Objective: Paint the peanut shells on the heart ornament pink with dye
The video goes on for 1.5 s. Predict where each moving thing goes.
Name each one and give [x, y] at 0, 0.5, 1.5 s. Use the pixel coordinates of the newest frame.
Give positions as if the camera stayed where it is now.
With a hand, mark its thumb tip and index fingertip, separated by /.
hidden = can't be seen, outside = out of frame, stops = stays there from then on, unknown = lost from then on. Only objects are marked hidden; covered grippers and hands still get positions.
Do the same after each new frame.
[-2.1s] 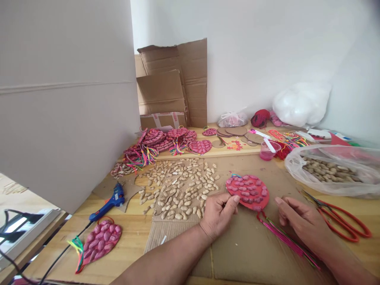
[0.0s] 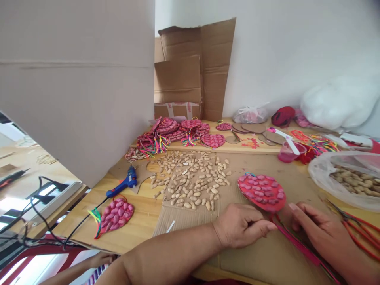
left hand: [279, 232]/[265, 238] [277, 228]/[262, 236] [268, 219]/[258, 231]

